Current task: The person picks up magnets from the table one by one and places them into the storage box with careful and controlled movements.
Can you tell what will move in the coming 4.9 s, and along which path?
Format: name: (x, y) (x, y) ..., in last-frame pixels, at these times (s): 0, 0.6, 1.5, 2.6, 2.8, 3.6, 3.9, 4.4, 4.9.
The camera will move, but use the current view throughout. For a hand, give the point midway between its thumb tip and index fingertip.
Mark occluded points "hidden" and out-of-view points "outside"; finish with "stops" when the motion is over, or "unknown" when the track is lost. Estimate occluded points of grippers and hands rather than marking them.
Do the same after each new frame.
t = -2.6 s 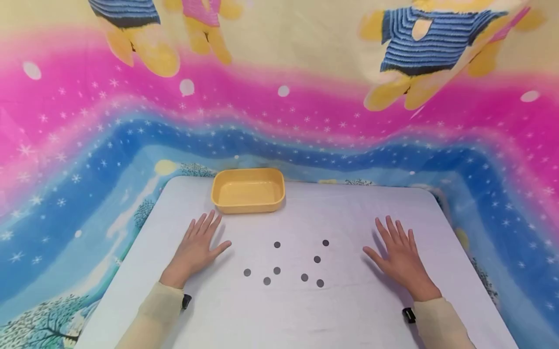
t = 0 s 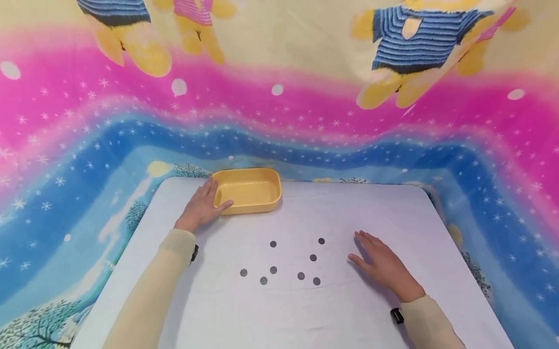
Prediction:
yellow plastic storage box: (247, 190) (260, 196) (279, 199) (295, 203) stops
dark round magnet: (321, 241) (321, 241) (321, 241) (322, 242) (323, 242) (321, 242) (318, 232) (313, 214) (306, 207)
left hand: (225, 191) (239, 195) (258, 198) (273, 201) unknown
right hand: (357, 246) (350, 248) (335, 244) (326, 246) (325, 247) (324, 246) (321, 235) (318, 215) (309, 208)

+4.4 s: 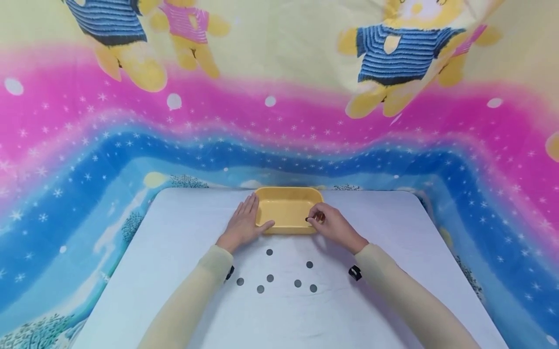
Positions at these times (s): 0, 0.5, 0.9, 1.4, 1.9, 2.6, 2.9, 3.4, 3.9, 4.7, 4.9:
dark round magnet: (307, 219) (300, 213) stops
right hand: (311, 221) (304, 214) (302, 216) (300, 216) (300, 214) (300, 214) (299, 213) (302, 208) (306, 221) (312, 258) (313, 263)

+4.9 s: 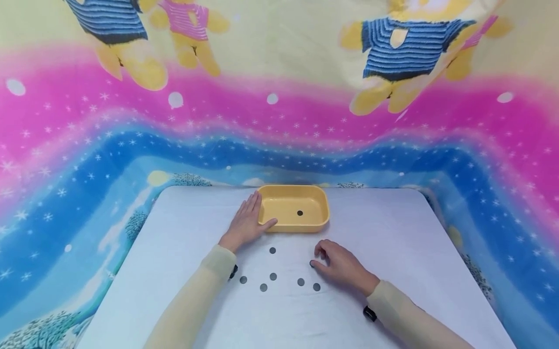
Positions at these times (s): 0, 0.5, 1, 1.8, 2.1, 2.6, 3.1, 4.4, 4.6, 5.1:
dark round magnet: (313, 263) (313, 263) (313, 263) (312, 264) (311, 266) (310, 267) (310, 256) (308, 217) (305, 215) (301, 215)
right hand: (317, 261) (316, 265) (316, 267) (316, 267) (315, 268) (313, 270) (313, 259) (312, 219) (309, 216) (305, 216)

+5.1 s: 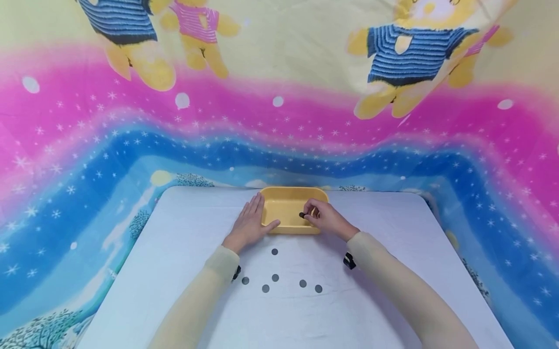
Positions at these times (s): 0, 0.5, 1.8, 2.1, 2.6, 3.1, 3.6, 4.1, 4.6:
right hand: (307, 217) (305, 215) (306, 220) (306, 221) (306, 221) (305, 220) (304, 213) (309, 216) (317, 235)

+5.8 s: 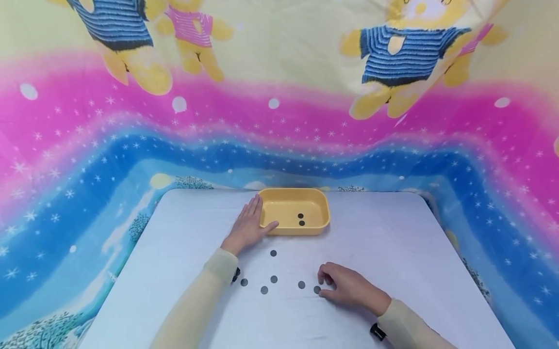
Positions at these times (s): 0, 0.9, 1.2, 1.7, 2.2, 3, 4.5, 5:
dark round magnet: (317, 289) (314, 290) (313, 291) (311, 288) (306, 271) (301, 243) (289, 216) (290, 218)
right hand: (323, 291) (317, 294) (317, 294) (314, 289) (311, 273) (304, 244) (292, 216) (292, 218)

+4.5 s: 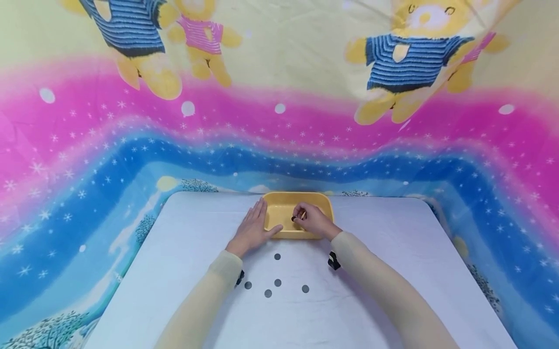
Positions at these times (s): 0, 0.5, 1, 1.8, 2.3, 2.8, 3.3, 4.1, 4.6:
right hand: (297, 219) (296, 221) (298, 224) (297, 217) (299, 214) (303, 241) (307, 271) (309, 289) (309, 291)

